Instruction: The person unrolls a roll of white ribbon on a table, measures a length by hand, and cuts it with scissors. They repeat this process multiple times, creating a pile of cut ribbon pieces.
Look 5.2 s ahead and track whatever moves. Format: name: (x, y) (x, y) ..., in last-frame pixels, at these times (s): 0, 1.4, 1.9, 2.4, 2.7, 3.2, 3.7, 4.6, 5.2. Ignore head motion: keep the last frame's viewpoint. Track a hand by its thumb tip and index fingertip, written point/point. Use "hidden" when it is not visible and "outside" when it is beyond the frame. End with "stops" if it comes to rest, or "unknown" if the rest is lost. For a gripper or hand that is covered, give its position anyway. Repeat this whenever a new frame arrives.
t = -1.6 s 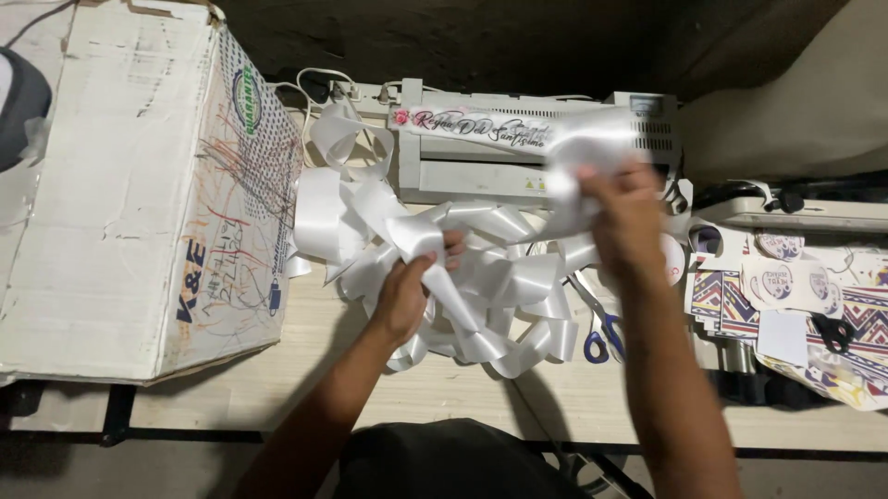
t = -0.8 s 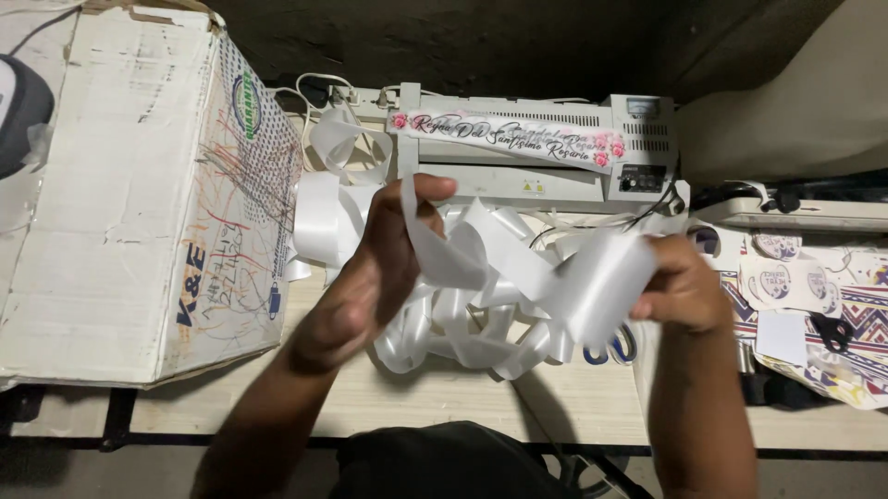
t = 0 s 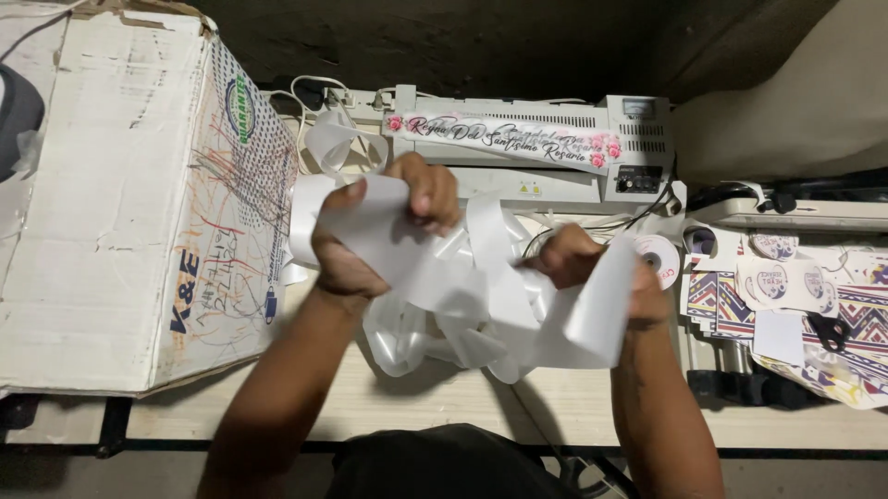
long white satin ribbon: (472, 291) (487, 296) (489, 288) (489, 289) (491, 290) (484, 284) (453, 265) (452, 262) (485, 292)
left hand: (365, 193)/(414, 218) (462, 244)/(492, 222) (471, 249)/(467, 260) (473, 256)/(471, 253) (474, 259)/(469, 259) (474, 238)/(472, 239) (280, 168)/(284, 176) (284, 177)/(289, 183) (519, 305)/(526, 261)
right hand: (581, 294)/(542, 266) (502, 260)/(517, 232) (524, 250)/(522, 245) (529, 267)/(530, 261) (532, 272)/(533, 268) (518, 283)/(515, 265) (584, 300)/(573, 297) (595, 285)/(589, 295) (539, 312)/(533, 316)

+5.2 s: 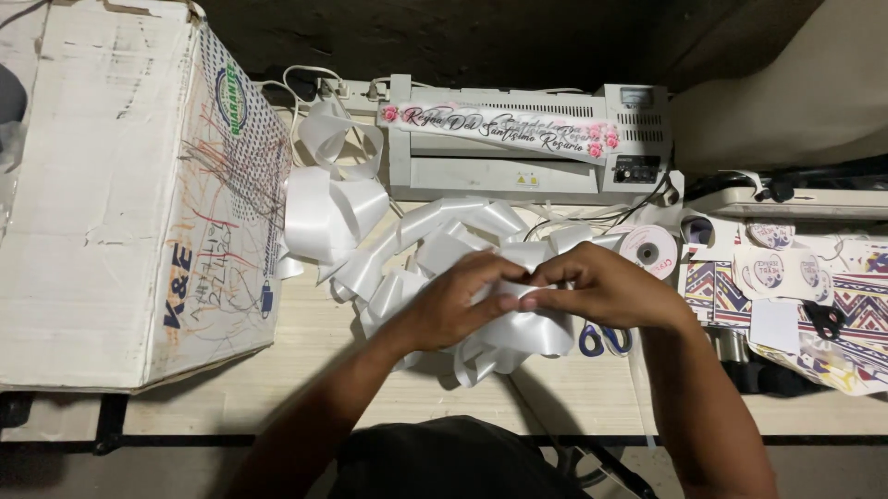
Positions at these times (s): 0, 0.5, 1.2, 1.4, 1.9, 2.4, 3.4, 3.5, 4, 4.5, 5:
long white satin ribbon: (479, 284) (477, 282) (474, 272) (467, 276) (464, 307) (465, 284) (452, 286) (448, 290) (444, 298) stops
blue-handled scissors: (604, 337) (604, 337) (604, 337) (604, 337) (604, 337) (594, 314) (538, 350) (531, 353) (520, 342) stops
left hand: (513, 296)/(519, 251) (404, 249)/(401, 260) (357, 241)/(354, 251) (377, 251)/(370, 252) (515, 308)/(493, 304) (468, 266)/(470, 264) (446, 260)/(460, 248) (447, 265)/(462, 248) (453, 278)/(473, 264) (455, 277)/(470, 267) (462, 279)/(480, 267)
right hand: (533, 302)/(528, 306) (576, 285)/(573, 282) (610, 254)/(604, 258) (598, 254)/(593, 254) (521, 289)/(522, 285) (590, 291)/(600, 289) (534, 395)/(524, 354) (526, 402)/(519, 367) (510, 387)/(516, 364) (509, 380)/(523, 367) (508, 387)/(516, 367)

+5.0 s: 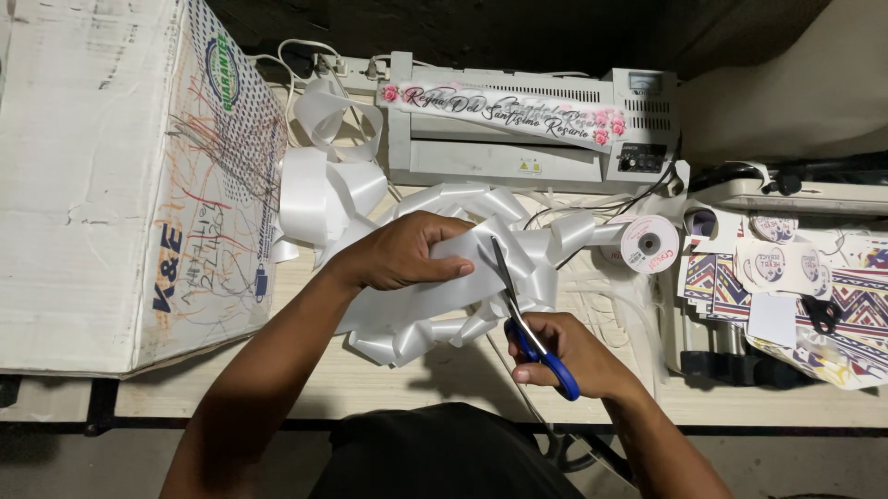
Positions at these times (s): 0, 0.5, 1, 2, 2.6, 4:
long white satin ribbon: (451, 291) (451, 290) (454, 297) (455, 299) (454, 301) (477, 273)
blue-handled scissors: (527, 335) (529, 335) (526, 333) (529, 335) (526, 336) (597, 302)
left hand: (470, 268)/(489, 256) (468, 268)/(486, 253) (475, 278)/(482, 274) (481, 280)/(505, 273) (475, 288)/(486, 287) (444, 261)/(457, 254)
right hand: (512, 378)/(520, 358) (513, 370)/(524, 359) (509, 377)/(518, 357) (513, 382)/(513, 353) (509, 372)/(522, 365) (588, 334)/(607, 317)

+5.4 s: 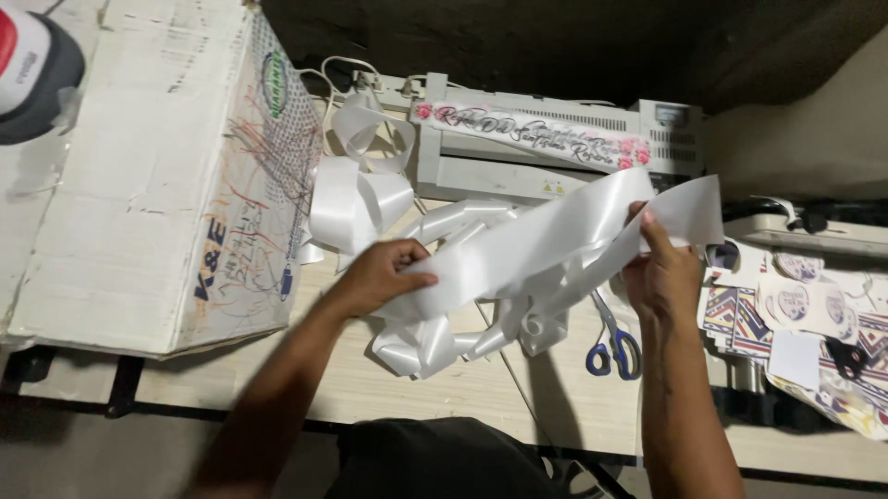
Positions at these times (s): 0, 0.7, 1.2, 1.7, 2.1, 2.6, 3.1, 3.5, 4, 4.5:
long white satin ribbon: (520, 291) (463, 282) (461, 282) (469, 281) (545, 281) (519, 276) (486, 283) (503, 283) (482, 259) (489, 258)
cut white ribbon piece: (486, 256) (357, 124) (346, 153) (323, 86) (361, 182) stops
left hand: (437, 281)/(433, 271) (340, 67)/(323, 69) (300, 98)/(299, 108) (207, 9)/(233, 61) (521, 325)/(516, 304) (527, 316)/(530, 285) (499, 267)/(495, 268) (511, 271)/(517, 269) (420, 181)/(430, 180) (462, 219)/(468, 224)
right hand: (637, 218)/(633, 211) (533, 250)/(523, 241) (535, 251)/(524, 249) (577, 226)/(573, 222) (708, 188)/(705, 187) (837, 169)/(828, 167) (590, 253)/(597, 238) (540, 277)/(534, 266) (589, 314)/(581, 309) (489, 286)/(474, 295)

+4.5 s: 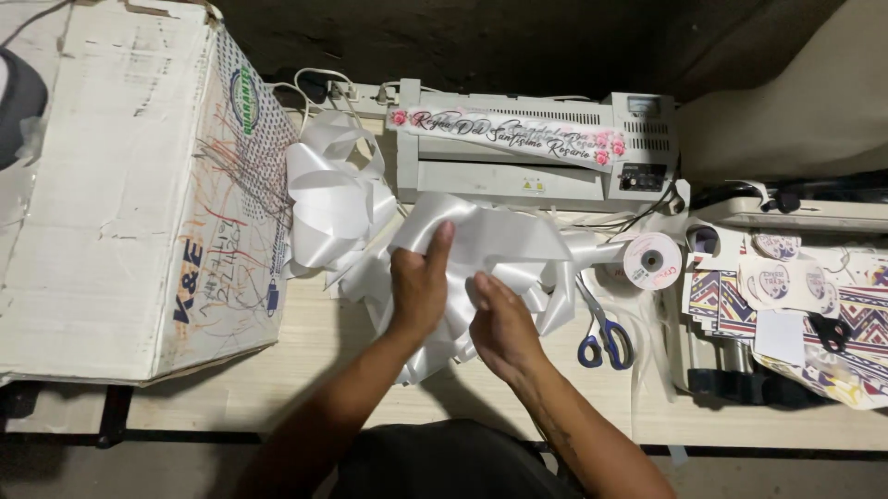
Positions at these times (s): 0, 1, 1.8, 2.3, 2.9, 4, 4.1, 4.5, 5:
long white satin ribbon: (472, 263) (482, 287) (488, 272) (474, 286) (470, 287) (492, 301) stops
left hand: (441, 227)/(449, 231) (448, 251)/(440, 267) (503, 298)/(513, 298) (439, 230)/(462, 221) (477, 252)/(495, 241) (491, 261)/(487, 260) (490, 260)/(484, 266) (495, 262)/(485, 269) (497, 263)/(486, 269)
right hand: (475, 290)/(461, 300) (630, 297)/(630, 270) (517, 269)/(513, 213) (518, 320)/(514, 290) (491, 283)/(513, 260) (522, 255)/(521, 262) (522, 257)/(523, 264) (528, 258)/(527, 255) (532, 258)/(527, 255)

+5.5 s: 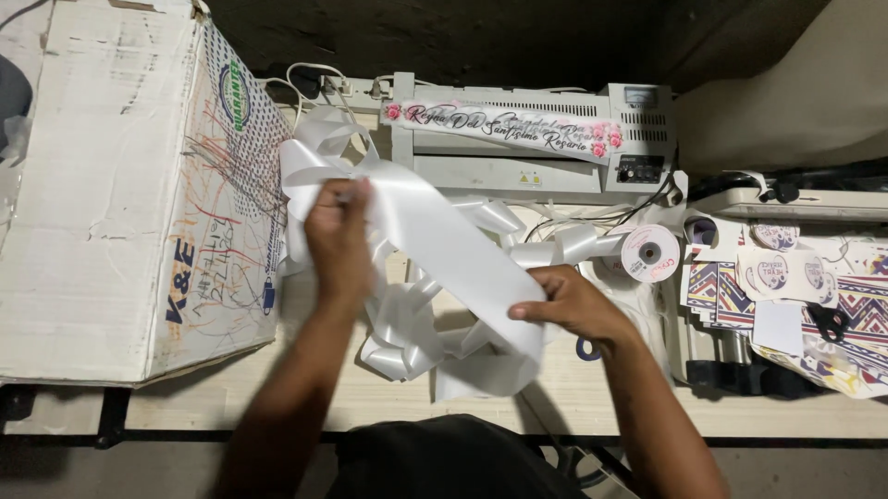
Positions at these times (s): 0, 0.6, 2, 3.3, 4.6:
long white satin ribbon: (451, 270) (445, 265) (464, 287) (467, 276) (466, 309)
left hand: (375, 187)/(376, 195) (274, 191)/(279, 196) (517, 296)/(509, 285) (387, 253)/(376, 264) (507, 295)/(501, 272)
right hand: (512, 309)/(507, 295) (580, 287)/(574, 292) (521, 304)/(520, 303) (614, 245)/(605, 245) (519, 287)/(516, 279)

